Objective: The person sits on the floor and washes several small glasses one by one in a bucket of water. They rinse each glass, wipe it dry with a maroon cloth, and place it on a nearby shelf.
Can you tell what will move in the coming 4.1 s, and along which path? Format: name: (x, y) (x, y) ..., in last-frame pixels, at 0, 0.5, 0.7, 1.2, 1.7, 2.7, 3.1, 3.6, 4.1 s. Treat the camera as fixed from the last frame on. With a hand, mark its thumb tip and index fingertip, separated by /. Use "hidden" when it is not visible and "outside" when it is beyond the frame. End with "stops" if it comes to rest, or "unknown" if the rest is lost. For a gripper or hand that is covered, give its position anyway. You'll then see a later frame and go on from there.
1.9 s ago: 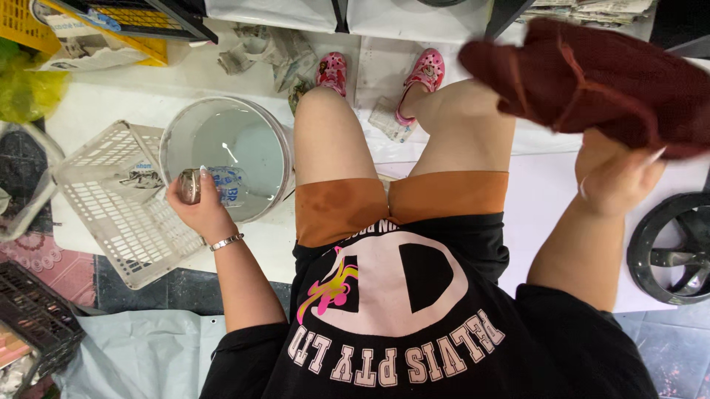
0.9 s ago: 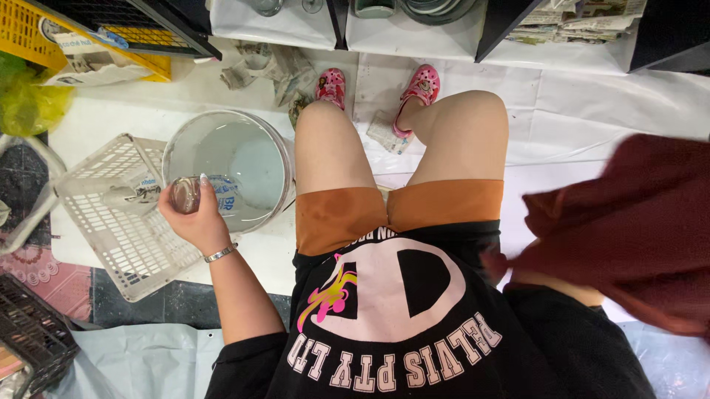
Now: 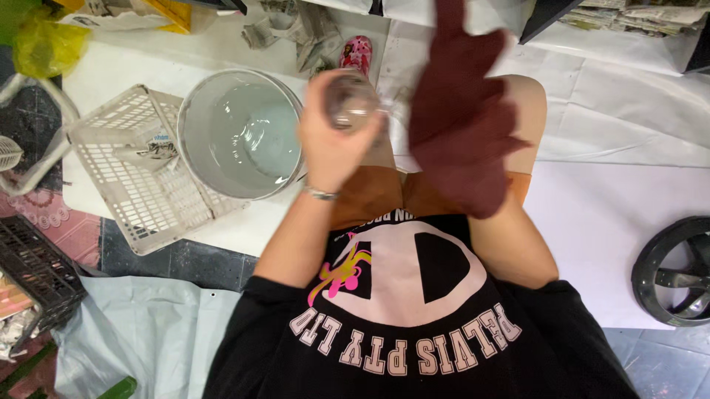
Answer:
clear drinking glass with blue print: (352, 103) (400, 118) (403, 109) (447, 115) (428, 143) (416, 141) (410, 152) (430, 186) (445, 164)
maroon cloth: (464, 116) (447, 140) (445, 133) (454, 81) (427, 145) (417, 138) (413, 161) (433, 201) (422, 169)
left hand: (365, 112)/(336, 80) (420, 125)/(389, 86) (411, 118)/(382, 81) (475, 232)/(482, 186) (445, 194)/(418, 102) (409, 165)/(382, 122) (417, 171)/(396, 133) (408, 182)/(404, 190) (408, 175)/(426, 140)
right hand: (401, 128)/(407, 86) (394, 130)/(406, 88) (395, 133)/(407, 96) (430, 115)/(447, 86) (410, 160)/(427, 113) (408, 184)/(459, 105) (421, 176)/(430, 114) (443, 143)/(413, 127) (437, 180)/(455, 126)

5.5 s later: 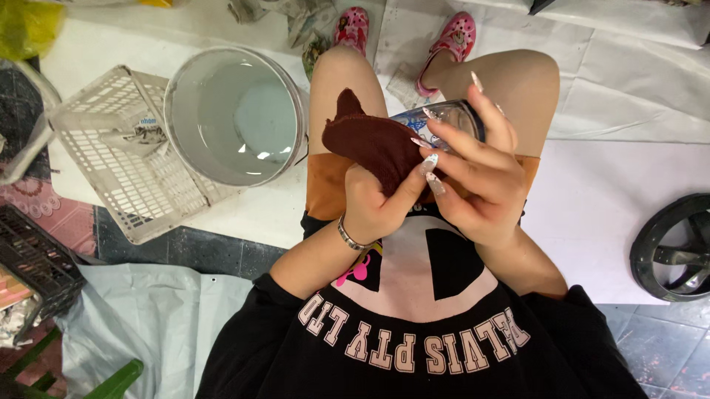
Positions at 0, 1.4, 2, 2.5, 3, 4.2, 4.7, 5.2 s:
clear drinking glass with blue print: (437, 125) (430, 123) (430, 127) (429, 136) (505, 119) hidden hidden hidden
maroon cloth: (375, 144) (374, 141) (383, 139) (377, 142) (373, 139) (410, 115) stops
left hand: (425, 164)/(424, 155) (423, 157)/(419, 150) (420, 148)/(419, 147) (386, 125)/(390, 125) (353, 119)/(358, 106) (394, 100)/(408, 93) (396, 99)/(408, 91) (398, 105)/(409, 100)
right hand: (436, 178)/(428, 149) (422, 146)/(419, 149) (476, 116)/(469, 83) (448, 157)/(443, 121) (555, 153)/(525, 57) unknown

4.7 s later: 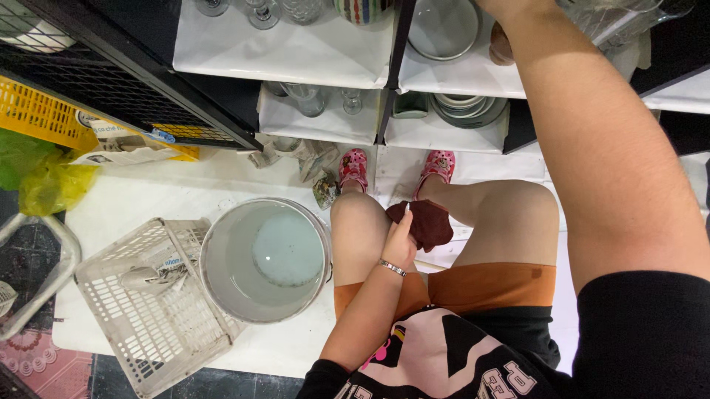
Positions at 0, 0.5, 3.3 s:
left hand: (408, 211)/(417, 203) (410, 216)/(419, 211) (383, 228)/(385, 212)

